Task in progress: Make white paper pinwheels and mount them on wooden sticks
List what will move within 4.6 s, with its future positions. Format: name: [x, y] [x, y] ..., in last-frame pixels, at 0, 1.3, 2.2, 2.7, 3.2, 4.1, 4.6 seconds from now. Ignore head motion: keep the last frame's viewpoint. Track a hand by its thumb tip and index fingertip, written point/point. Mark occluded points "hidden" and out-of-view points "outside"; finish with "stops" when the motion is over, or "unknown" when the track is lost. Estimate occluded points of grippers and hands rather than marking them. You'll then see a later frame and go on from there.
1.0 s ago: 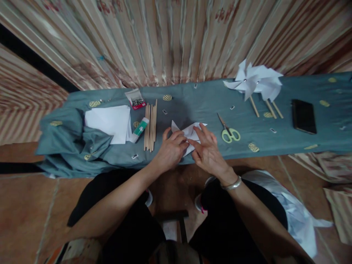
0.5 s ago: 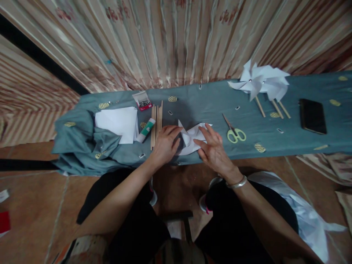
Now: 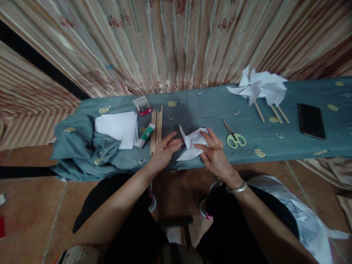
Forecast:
left hand: [181, 143]/[178, 133] [194, 145]/[195, 138] [197, 149]/[192, 142] [195, 149]/[190, 144] [192, 150]/[189, 144] [194, 150]/[191, 144] [196, 151]/[193, 146]
right hand: [200, 151]/[193, 147] [203, 154]/[192, 140] [190, 167]/[190, 144] [195, 162]/[190, 147] [194, 164]/[188, 148] [199, 150]/[202, 133] [195, 150]/[200, 139]

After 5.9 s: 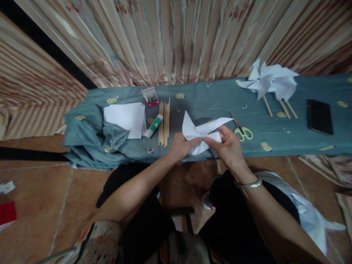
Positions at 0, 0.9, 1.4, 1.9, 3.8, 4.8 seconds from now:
white paper pinwheel: [202, 135] [199, 132] [182, 124] [158, 116] [107, 100] [169, 108]
left hand: [203, 139]/[200, 139] [199, 137]/[197, 136] [183, 127]/[179, 127] [159, 120]/[158, 119] [106, 101]/[108, 100] [170, 111]/[168, 111]
right hand: [204, 138]/[208, 130] [201, 135]/[207, 126] [206, 125]/[202, 124] [195, 129]/[192, 129] [150, 98]/[149, 100] [196, 120]/[199, 121]

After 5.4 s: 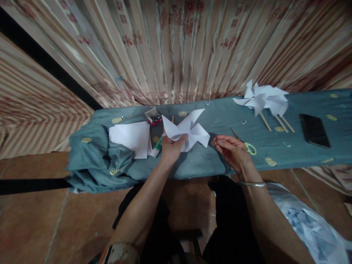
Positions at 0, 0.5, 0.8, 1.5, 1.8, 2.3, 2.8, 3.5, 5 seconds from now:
white paper pinwheel: [187, 132] [194, 134] [202, 136] [205, 140] [204, 139] [204, 140] [204, 140] [203, 139] [206, 142]
small metal thumbtack: [215, 141] [221, 141] [218, 145] [210, 145] [209, 145] [209, 145] [208, 145] [208, 145] hidden
left hand: [187, 135]/[185, 136] [193, 137]/[192, 137] [201, 141]/[201, 139] [208, 145]/[207, 145] [209, 145]/[206, 145] [208, 145]/[206, 145] [207, 145]/[205, 145] [208, 146]/[205, 144] [211, 148]/[205, 145]
right hand: [217, 142]/[219, 138] [222, 143]/[225, 141] [217, 147]/[219, 146] [211, 147]/[211, 146] [210, 147]/[211, 146] [210, 147]/[211, 145] [209, 147]/[210, 146] [209, 147]/[209, 146] [209, 150]/[213, 135]

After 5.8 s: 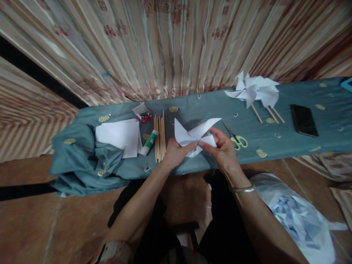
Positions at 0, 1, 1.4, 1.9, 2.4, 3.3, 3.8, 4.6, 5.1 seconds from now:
left hand: [198, 143]/[195, 140] [194, 137]/[192, 137] [194, 138]/[191, 137] [193, 139]/[190, 139] [194, 139]/[191, 140] [192, 138]/[189, 143] [193, 138]/[190, 142] [191, 139]/[189, 143] [190, 140]/[191, 139]
right hand: [199, 143]/[204, 128] [195, 137]/[201, 128] [196, 138]/[202, 127] [194, 139]/[200, 128] [195, 140]/[200, 128] [194, 138]/[199, 133] stops

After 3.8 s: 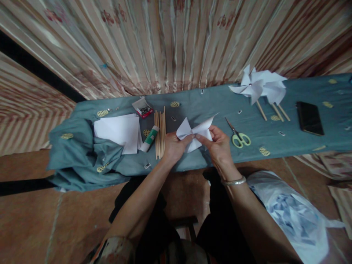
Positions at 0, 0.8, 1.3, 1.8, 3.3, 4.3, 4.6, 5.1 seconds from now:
white paper pinwheel: [195, 133] [195, 136] [195, 137] [195, 134] [187, 136] [188, 139] [194, 144] [203, 146]
left hand: [195, 135]/[191, 139] [193, 135]/[191, 140] [192, 137]/[193, 135] [193, 135]/[191, 139] [188, 140]/[186, 140] [187, 142]/[185, 141] [189, 149]/[191, 144] [194, 150]/[197, 147]
right hand: [195, 136]/[200, 128] [194, 136]/[199, 130] [194, 137]/[199, 131] [195, 135]/[200, 129] [189, 139]/[194, 132] [188, 142]/[192, 135] [191, 148]/[193, 139] [198, 149]/[198, 143]

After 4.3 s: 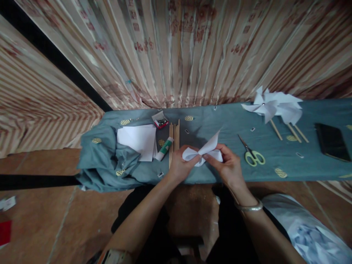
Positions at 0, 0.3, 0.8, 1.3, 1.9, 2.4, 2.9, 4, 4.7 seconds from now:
white paper pinwheel: [203, 153] [209, 158] [219, 161] [211, 158] [219, 148] [217, 148] [219, 149] [249, 156] [264, 161]
thin wooden stick: [179, 140] [179, 140] [179, 140] [179, 140] [179, 140] [178, 139] [186, 139] [220, 151] [226, 156]
left hand: [201, 155]/[199, 154] [206, 163]/[207, 158] [211, 165]/[213, 161] [206, 161]/[207, 162] [186, 158]/[186, 145] [182, 146]/[181, 136] [183, 148]/[185, 140] [203, 161]/[209, 156] [209, 164]/[213, 162]
right hand: [203, 155]/[207, 149] [207, 162]/[208, 153] [213, 164]/[214, 158] [208, 163]/[208, 155] [220, 150]/[223, 145] [218, 151]/[219, 146] [221, 151]/[221, 147] [248, 158]/[245, 152] [255, 162]/[255, 153]

